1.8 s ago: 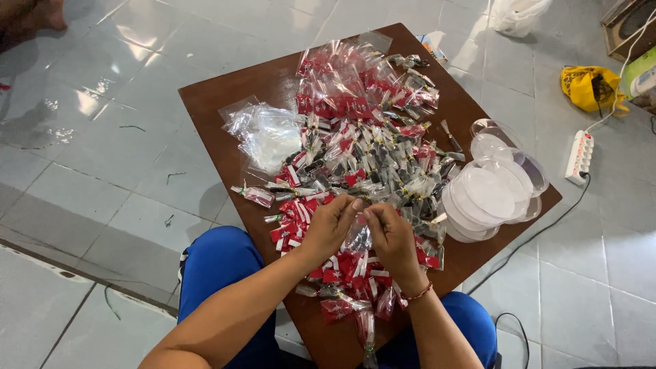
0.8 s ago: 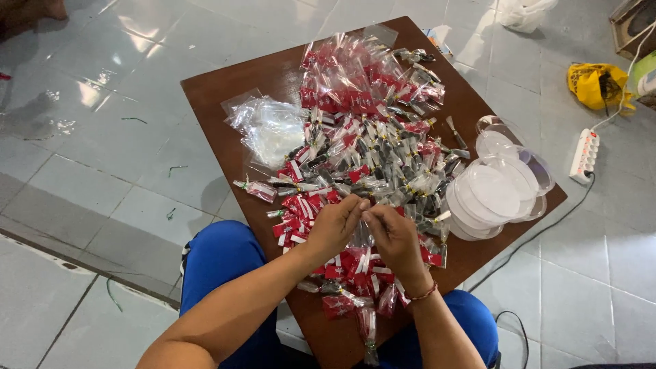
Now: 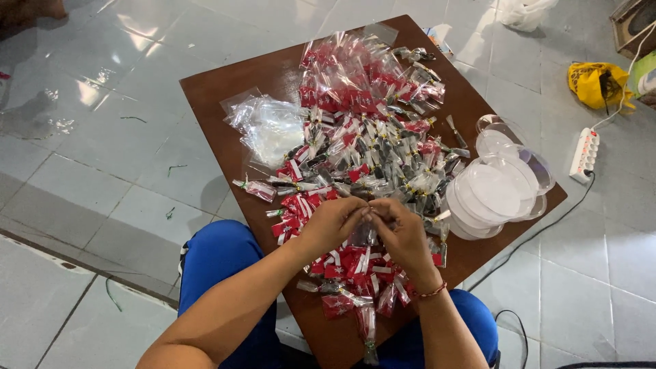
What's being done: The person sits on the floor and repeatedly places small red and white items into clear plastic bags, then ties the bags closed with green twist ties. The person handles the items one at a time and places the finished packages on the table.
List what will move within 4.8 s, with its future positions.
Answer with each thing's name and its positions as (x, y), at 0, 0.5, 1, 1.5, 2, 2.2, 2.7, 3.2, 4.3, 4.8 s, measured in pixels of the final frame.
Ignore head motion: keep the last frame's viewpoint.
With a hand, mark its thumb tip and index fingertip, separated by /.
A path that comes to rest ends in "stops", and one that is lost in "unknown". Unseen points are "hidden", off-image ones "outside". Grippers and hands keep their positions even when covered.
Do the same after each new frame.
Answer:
small clear plastic bag: (362, 230) (362, 229) (363, 227) (362, 228) (360, 228) (360, 227) (362, 227) (363, 228) (358, 202) (363, 227)
small red and white tag: hidden hidden hidden hidden hidden hidden hidden hidden (391, 195) (372, 208)
left hand: (363, 212)/(369, 207) (361, 212)/(367, 205) (363, 212)/(367, 210) (365, 212)/(370, 210) (366, 213)/(371, 209) (364, 210)/(369, 205) (367, 213)/(375, 209) (367, 211)/(374, 204) (353, 197)/(360, 190) (366, 213)/(376, 212)
right hand: (367, 216)/(368, 204) (371, 209)/(374, 195) (371, 209)/(371, 203) (377, 208)/(374, 211) (373, 206)/(372, 207) (367, 212)/(373, 203) (368, 208)/(373, 205) (368, 210)/(371, 208) (396, 199)/(393, 194) (375, 205)/(372, 199)

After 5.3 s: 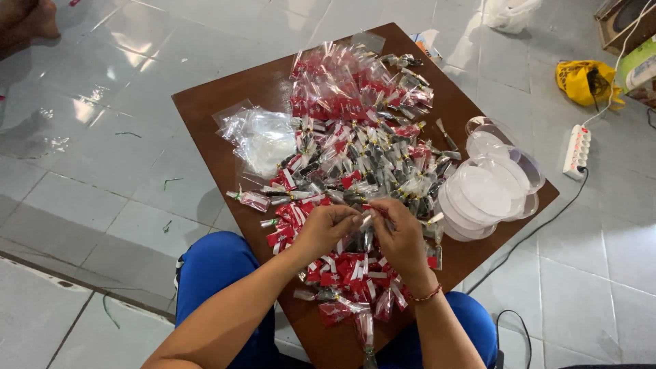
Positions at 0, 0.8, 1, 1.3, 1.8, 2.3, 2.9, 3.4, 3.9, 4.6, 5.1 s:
small clear plastic bag: (359, 233) (357, 231) (357, 232) (358, 232) (359, 232) (357, 231) (356, 230) (359, 230) (363, 228) (364, 224) (363, 200)
right hand: (371, 209)/(367, 202) (369, 210)/(363, 205) (369, 213)/(363, 208) (368, 214)/(363, 208) (377, 209)/(372, 203) (364, 219)/(362, 214) (365, 222)/(358, 219) (371, 222)/(365, 218) (374, 222)/(372, 218) (366, 232)/(368, 227) (375, 218)/(379, 215)

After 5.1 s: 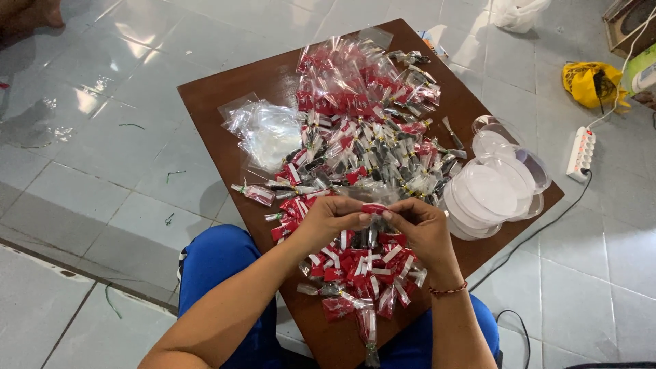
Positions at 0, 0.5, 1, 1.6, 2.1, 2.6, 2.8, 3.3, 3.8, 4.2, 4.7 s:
small clear plastic bag: (369, 196) (367, 197) (365, 197) (366, 197) (338, 170) (339, 174) (340, 174) (342, 179) (345, 181) (348, 185) (355, 189)
small red and white tag: (373, 208) (368, 210) (364, 213) (368, 210) (350, 179) (350, 186) (351, 187) (352, 189) (354, 191) (357, 194) (363, 200)
left hand: (368, 218)/(370, 205) (365, 217)/(369, 206) (369, 219)/(371, 208) (362, 208)/(366, 200) (339, 179)/(342, 172) (344, 185)/(348, 180) (344, 185)/(348, 180) (346, 188)/(349, 183) (348, 189)/(351, 183) (351, 193)/(354, 187) (358, 198)/(361, 191)
right hand: (380, 215)/(384, 211) (377, 217)/(382, 206) (376, 214)/(371, 217) (380, 208)/(371, 207) (354, 218)/(360, 212) (349, 221)/(357, 224) (340, 223)/(356, 215) (367, 213)/(364, 206) (403, 196)/(397, 185) (408, 193)/(410, 183) (393, 198)/(395, 188)

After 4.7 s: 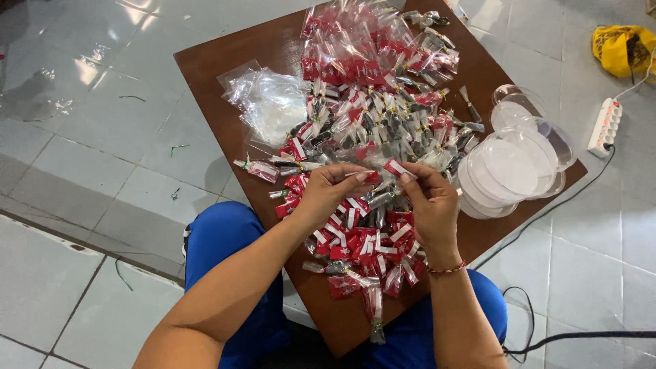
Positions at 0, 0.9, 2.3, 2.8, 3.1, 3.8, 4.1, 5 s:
small clear plastic bag: (363, 165) (371, 174) (373, 189) (374, 192) (372, 192) (374, 193) (381, 196) (373, 188)
small red and white tag: (396, 168) (392, 173) (378, 192) (375, 195) (372, 195) (377, 194) (373, 196) (367, 186)
left hand: (366, 174)/(370, 168) (363, 175)/(371, 172) (379, 210)/(384, 190) (379, 207)/(382, 194) (379, 210)/(382, 196) (378, 210)/(381, 195) (377, 205)/(383, 194) (369, 191)/(374, 184)
right hand: (404, 175)/(406, 164) (403, 177)/(407, 167) (387, 201)/(391, 185) (384, 200)/(380, 194) (382, 200)/(380, 195) (380, 205)/(382, 199) (375, 210)/(381, 198) (383, 197)/(382, 181)

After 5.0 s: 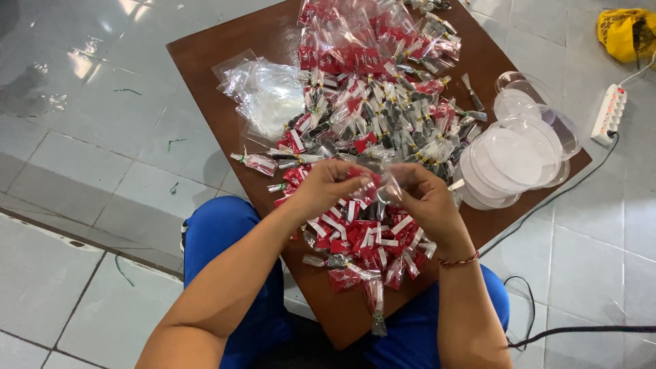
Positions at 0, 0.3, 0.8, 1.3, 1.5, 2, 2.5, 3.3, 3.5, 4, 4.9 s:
small clear plastic bag: (373, 180) (342, 147) (355, 159) (355, 159) (356, 159) (357, 159) (357, 160) (356, 159) (355, 158) (347, 152) (360, 163)
small red and white tag: (367, 178) (339, 141) (348, 153) (347, 151) (348, 152) (351, 153) (351, 153) (350, 152) (349, 151) (343, 147) (358, 161)
small red and white tag: hidden hidden hidden hidden hidden hidden hidden hidden hidden (386, 169) (407, 157)
left hand: (369, 183)/(374, 176) (343, 141)/(344, 135) (350, 155)/(351, 148) (346, 156)/(347, 148) (346, 154)/(347, 146) (348, 157)/(348, 149) (346, 157)/(348, 148) (345, 157)/(346, 149) (350, 155)/(351, 146) (346, 148)/(347, 139) (358, 162)/(359, 151)
right hand: (384, 190)/(383, 173) (373, 191)/(374, 185) (353, 212)/(350, 199) (353, 213)/(355, 203) (353, 208)/(356, 206) (354, 212)/(353, 204) (355, 203)/(358, 188) (359, 201)/(358, 188) (361, 198)/(361, 185) (382, 178)/(386, 172) (415, 164)/(418, 153)

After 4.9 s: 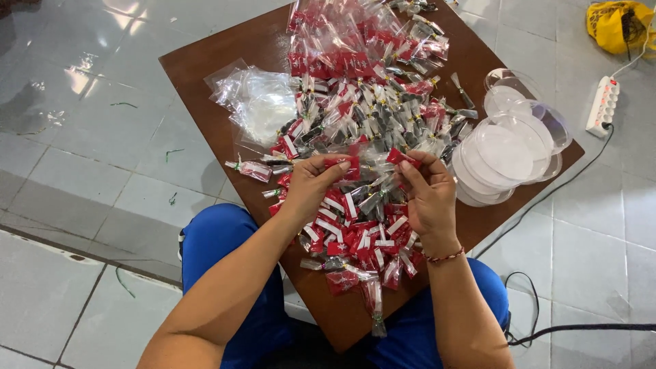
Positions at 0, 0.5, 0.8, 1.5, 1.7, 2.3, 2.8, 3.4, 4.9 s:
small clear plastic bag: (351, 166) (356, 171) (358, 175) (366, 183) (366, 184) (368, 186) (370, 190) stops
small red and white tag: (398, 158) (384, 163) (386, 163) (379, 174) (376, 176) (374, 179) (371, 182) (371, 182) (368, 187)
left hand: (349, 165)/(350, 154) (353, 171)/(355, 161) (357, 175)/(359, 165) (360, 187)/(364, 178) (362, 188)/(366, 178) (363, 185)/(368, 172) (366, 190)/(371, 177) (372, 188)/(373, 177) (366, 192)/(369, 179)
right hand: (406, 165)/(409, 153) (392, 169)/(397, 161) (390, 171)/(399, 166) (388, 179)/(396, 176) (390, 177)/(402, 166) (386, 179)/(392, 169) (378, 182)/(386, 176) (383, 184)/(381, 175) (379, 185)/(378, 180)

